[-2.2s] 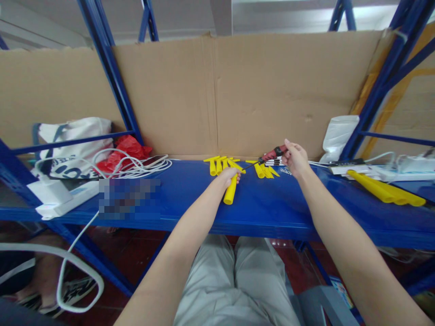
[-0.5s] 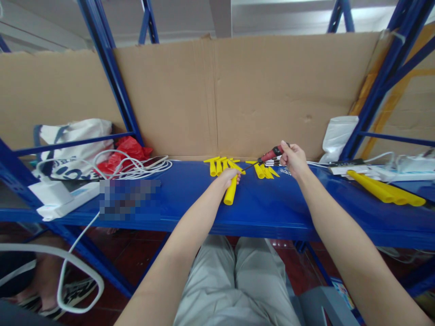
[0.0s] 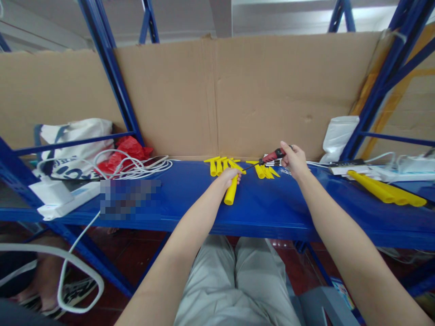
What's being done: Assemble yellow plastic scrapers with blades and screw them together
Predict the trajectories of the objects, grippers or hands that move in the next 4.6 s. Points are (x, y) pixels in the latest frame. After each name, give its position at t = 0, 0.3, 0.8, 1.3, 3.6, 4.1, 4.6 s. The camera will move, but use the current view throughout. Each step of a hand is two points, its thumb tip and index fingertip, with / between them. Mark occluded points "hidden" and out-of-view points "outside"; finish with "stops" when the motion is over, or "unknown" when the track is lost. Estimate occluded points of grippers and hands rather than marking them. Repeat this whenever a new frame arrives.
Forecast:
red and black screwdriver: (272, 157) (273, 158) (275, 161) (265, 167) (261, 182) stops
right hand: (280, 141)/(289, 150) (281, 142)/(289, 151) (286, 144)/(292, 151) (273, 157)/(276, 163) (286, 175)/(282, 171) (288, 176)/(282, 172) unknown

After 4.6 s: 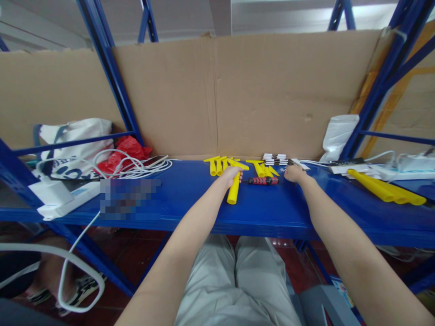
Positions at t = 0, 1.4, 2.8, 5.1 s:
yellow plastic scraper: (235, 184) (246, 167) (248, 166) (241, 179)
left hand: (244, 170)/(244, 168) (246, 172)/(255, 165) (247, 172)/(258, 165) (247, 168)/(245, 157)

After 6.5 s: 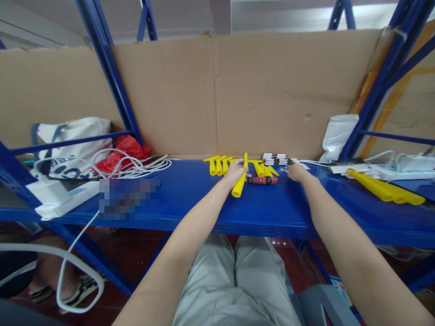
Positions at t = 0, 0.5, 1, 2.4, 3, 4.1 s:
left hand: (248, 168)/(245, 158) (248, 167)/(245, 158) (248, 168)/(245, 159) (256, 173)/(257, 162) (255, 173)/(257, 162) (247, 168)/(247, 160)

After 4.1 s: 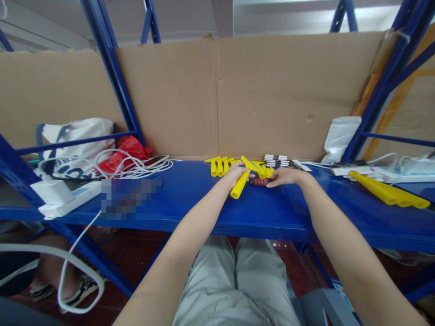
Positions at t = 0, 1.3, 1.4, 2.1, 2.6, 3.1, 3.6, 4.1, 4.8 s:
red and black screwdriver: (261, 182) (281, 152) (280, 152) (278, 153) (275, 154) (275, 150) stops
right hand: (265, 186)/(275, 185) (295, 137)/(292, 146) (295, 136)/(292, 146) (292, 139)/(292, 148) (288, 141)/(289, 148) (292, 136)/(294, 147) stops

